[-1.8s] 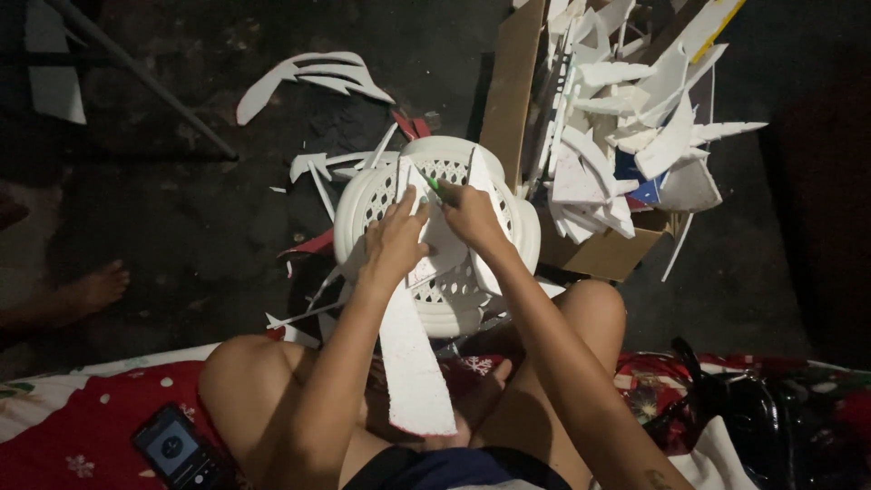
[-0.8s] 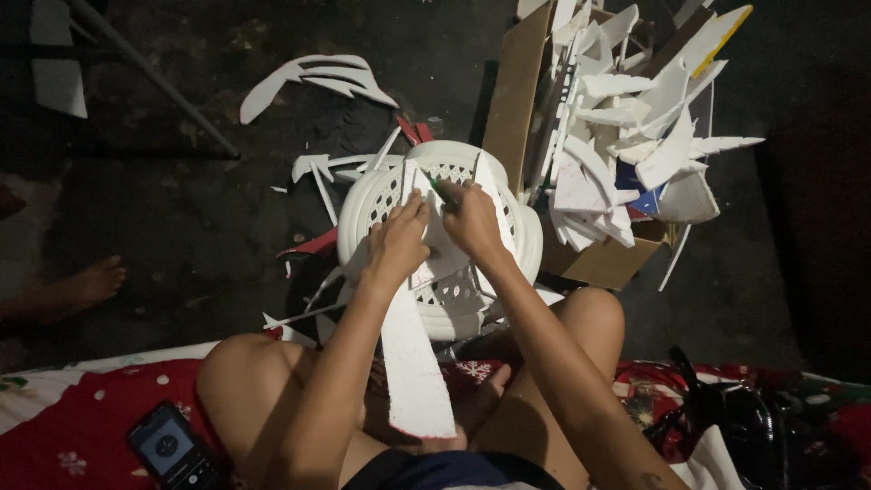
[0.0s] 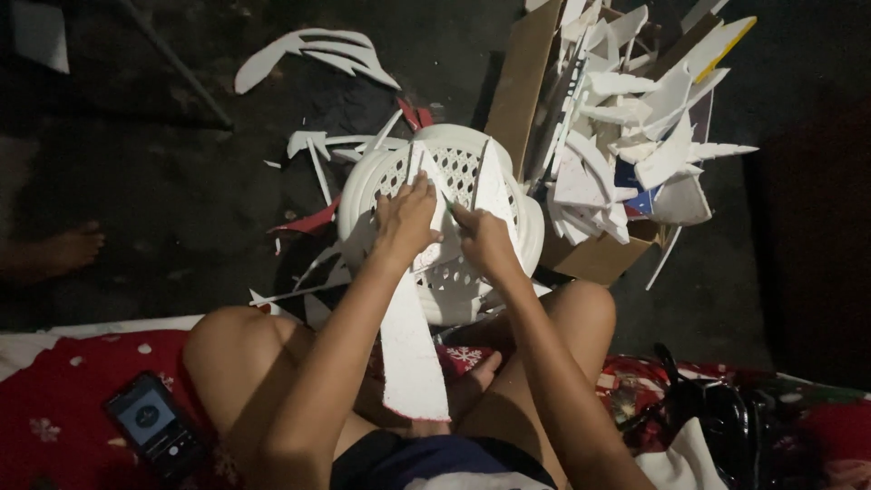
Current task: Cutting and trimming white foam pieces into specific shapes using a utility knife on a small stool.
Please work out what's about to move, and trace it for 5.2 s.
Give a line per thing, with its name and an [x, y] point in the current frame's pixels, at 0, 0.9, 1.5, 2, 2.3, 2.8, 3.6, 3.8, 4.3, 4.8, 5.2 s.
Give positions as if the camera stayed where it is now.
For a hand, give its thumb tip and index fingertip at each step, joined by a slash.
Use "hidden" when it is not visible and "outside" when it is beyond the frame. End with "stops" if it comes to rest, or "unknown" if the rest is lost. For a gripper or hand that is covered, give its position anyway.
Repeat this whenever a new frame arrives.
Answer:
green utility knife: [453, 208] [472, 270] [466, 212] [440, 173] [445, 192] [471, 264] [454, 152] [462, 149] [450, 127] [458, 122] [463, 122]
long white foam piece with red edge: [410, 343] [409, 346] [409, 342] [410, 340] [408, 343] [408, 344] [378, 352] [375, 356] [375, 347] [374, 353] [368, 353]
thin white foam strip: hidden hidden hidden hidden hidden hidden [471, 221] [471, 216] [458, 204] stops
left hand: [434, 236]/[431, 185] [436, 238]/[431, 187] [437, 235]/[431, 184] [424, 235]/[433, 190] [426, 233]/[432, 185] [434, 241]/[428, 187] [436, 275]/[428, 192] [432, 276]/[427, 190] stops
right hand: [466, 234]/[452, 213] [484, 318]/[471, 275] [476, 249]/[470, 209] [445, 196]/[437, 174] [455, 226]/[443, 200] [486, 319]/[476, 273] [440, 171]/[445, 171] [443, 171]/[444, 172] [433, 147]/[435, 151] [445, 147]/[447, 151] [448, 147]/[453, 151]

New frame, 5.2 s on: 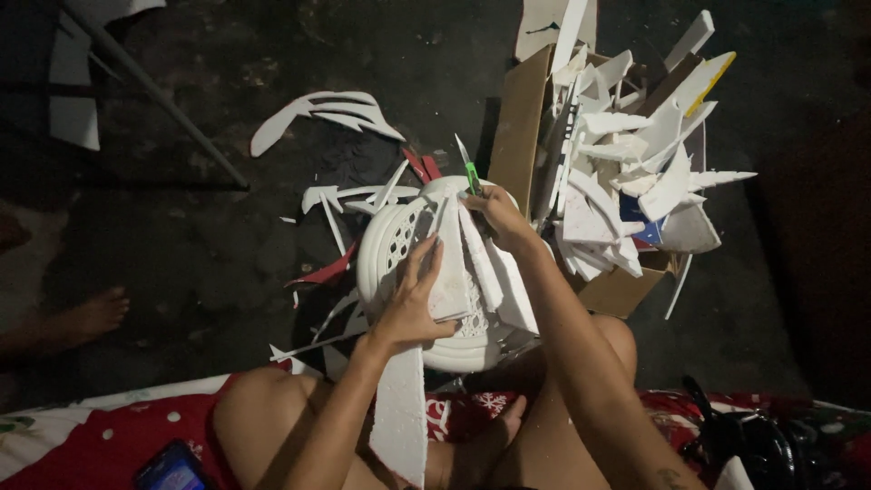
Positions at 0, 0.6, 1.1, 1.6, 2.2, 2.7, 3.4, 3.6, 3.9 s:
green utility knife: [472, 176] [472, 174] [489, 170] [492, 176] [566, 232] [541, 315] [469, 309] [427, 273] [408, 260]
long white foam piece with red edge: [400, 408] [399, 410] [401, 417] [361, 406] [326, 249] [290, 227] [361, 198] stops
layered triangular foam piece: [449, 275] [453, 276] [453, 285] [447, 279] [463, 242] [424, 283] [408, 293] stops
thin white foam strip: [480, 265] [490, 265] [506, 250] [471, 278] stops
left hand: [452, 326]/[445, 244] [453, 329]/[450, 245] [453, 336]/[448, 249] [431, 337]/[453, 254] [434, 326]/[411, 295] [394, 281]/[358, 262] [387, 274]/[374, 247] stops
right hand: [460, 199]/[465, 203] [460, 194]/[467, 200] [473, 195]/[469, 190] [471, 198]/[477, 209] [530, 225]/[542, 240] [523, 297]/[520, 299] [471, 342]/[466, 303] [442, 308]/[432, 269] [424, 288]/[412, 258]

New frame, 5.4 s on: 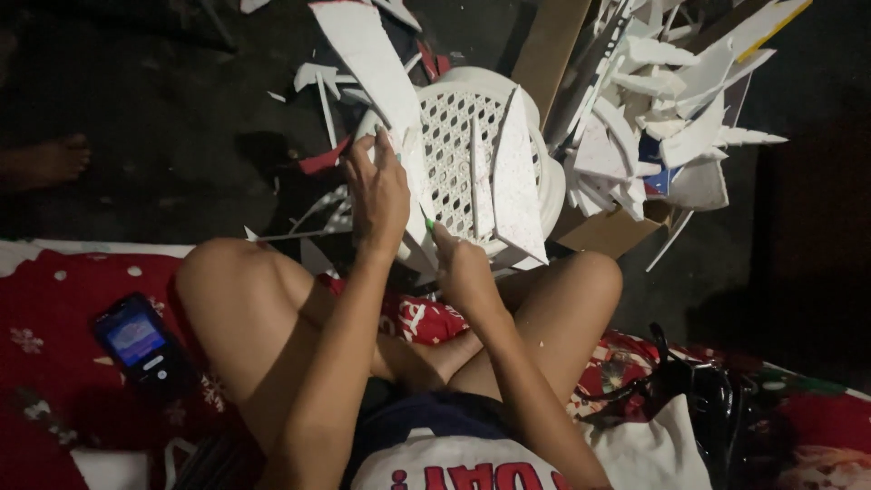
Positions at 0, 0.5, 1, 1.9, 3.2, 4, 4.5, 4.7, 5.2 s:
green utility knife: [430, 225] [433, 229] [434, 206] [442, 254] [468, 177] [477, 161] [452, 166] [436, 152] [428, 147]
long white foam piece with red edge: [370, 61] [365, 59] [346, 45] [361, 72] [403, 14] outside [425, 63] stops
layered triangular foam piece: [407, 188] [406, 188] [391, 163] [390, 169] [404, 162] [409, 164] [406, 183] stops
left hand: [393, 162]/[384, 134] [394, 156]/[399, 139] [405, 157]/[395, 133] [402, 158]/[389, 133] [407, 154]/[368, 146] [415, 167]/[389, 163] [411, 177]/[372, 175] stops
right hand: [442, 263]/[432, 230] [446, 266]/[435, 230] [448, 240]/[435, 209] [453, 297]/[447, 256] [433, 190]/[444, 182] [436, 182]/[452, 184] [441, 208]/[449, 163] [434, 188]/[438, 155] [434, 180]/[429, 151]

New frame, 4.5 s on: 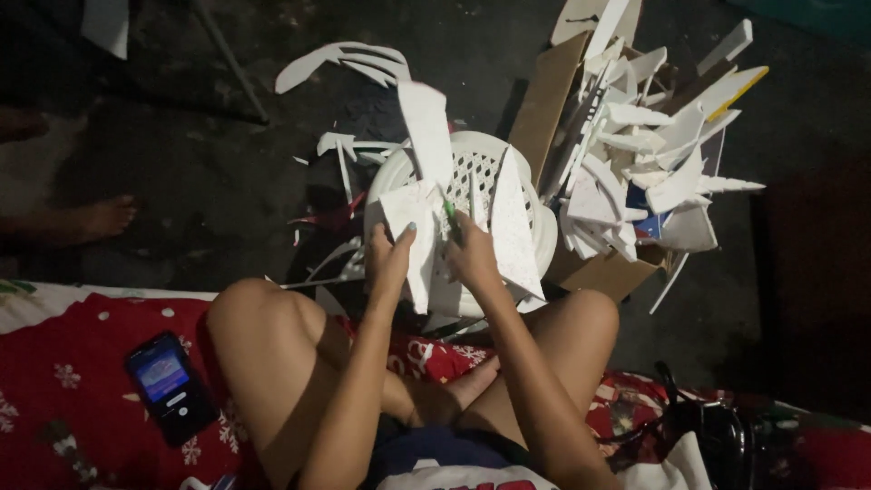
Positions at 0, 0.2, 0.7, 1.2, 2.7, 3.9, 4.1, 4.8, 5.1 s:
green utility knife: [450, 212] [437, 202] [431, 198] [428, 207] [498, 210] [429, 236] [422, 221] [411, 212] [416, 219]
long white foam piece with red edge: [427, 132] [427, 132] [424, 131] [425, 128] [480, 114] [423, 152] stops
layered triangular foam piece: [412, 229] [411, 228] [409, 226] [405, 221] [440, 234] [379, 219] stops
left hand: [416, 223]/[383, 223] [415, 224]/[382, 223] [412, 226]/[385, 223] [410, 227]/[387, 223] [445, 239]/[427, 230] [365, 229]/[384, 189] [362, 226]/[386, 196] stops
right hand: [442, 248]/[448, 210] [436, 231]/[439, 204] [436, 225]/[432, 202] [430, 233]/[427, 213] [477, 189]/[485, 199] [442, 278]/[434, 239] [432, 252]/[422, 222] [423, 232]/[409, 214] [429, 240]/[415, 225]

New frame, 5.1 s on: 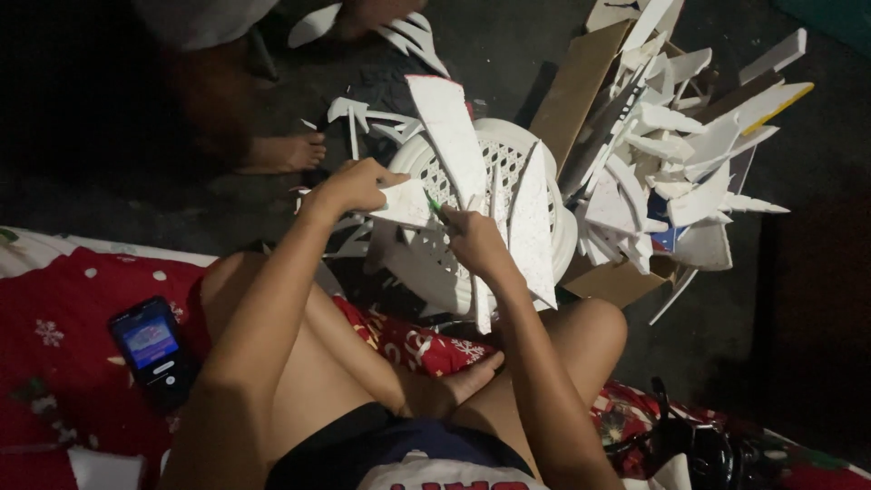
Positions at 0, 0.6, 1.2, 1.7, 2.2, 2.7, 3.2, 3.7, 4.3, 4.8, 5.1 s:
green utility knife: [435, 208] [436, 206] [438, 215] [445, 245] [503, 214] [494, 192] [501, 190] [529, 175] [527, 236] [541, 260] [532, 265]
layered triangular foam piece: [397, 204] [400, 206] [397, 204] [402, 209] [437, 229] [449, 238] [457, 238] [458, 236] [470, 247] [484, 230] [469, 247]
left hand: [378, 209]/[404, 183] [385, 210]/[407, 193] [394, 223]/[410, 189] [396, 224]/[413, 191] [418, 248]/[442, 210] [432, 256]/[460, 222] [440, 257]/[464, 223] [444, 257]/[458, 224] [461, 266]/[495, 229] [447, 223]/[438, 203] [431, 203]/[432, 201]
right hand: [448, 232]/[434, 214] [447, 232]/[434, 218] [454, 243]/[439, 231] [458, 285]/[451, 252] [494, 239]/[495, 225] [478, 212]/[482, 219] [484, 213]/[486, 219] [521, 194]/[522, 189] [499, 250]/[507, 252] [502, 267]/[514, 276] [491, 272]/[504, 283]

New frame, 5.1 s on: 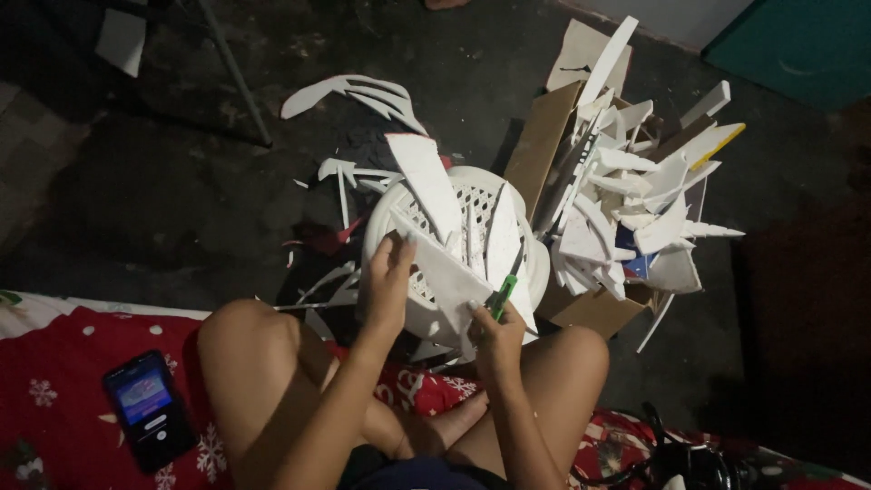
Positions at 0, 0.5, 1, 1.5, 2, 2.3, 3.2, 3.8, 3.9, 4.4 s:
green utility knife: [505, 291] [490, 292] [478, 289] [483, 283] [519, 303] [476, 327] [484, 322] [531, 281] [543, 277] [464, 288]
layered triangular foam piece: [446, 279] [434, 281] [430, 272] [442, 244] [393, 247] [382, 258] [399, 249] [413, 240] [413, 240] [399, 243]
left hand: [409, 240]/[410, 239] [407, 226]/[404, 227] [409, 222]/[403, 227] [442, 265]/[441, 245] [434, 272]/[411, 235] [432, 281]/[407, 251] [437, 286]/[422, 269] [446, 271]/[424, 251] [446, 268]/[425, 248] [435, 256]/[417, 257]
right hand: [469, 301]/[482, 310] [474, 295]/[473, 289] [447, 298]/[460, 280] [468, 293]/[458, 301] [508, 315]/[501, 298] [471, 335]/[457, 334] [481, 330]/[466, 321] [509, 305]/[505, 295] [525, 298]/[525, 282] [471, 330]/[471, 281]

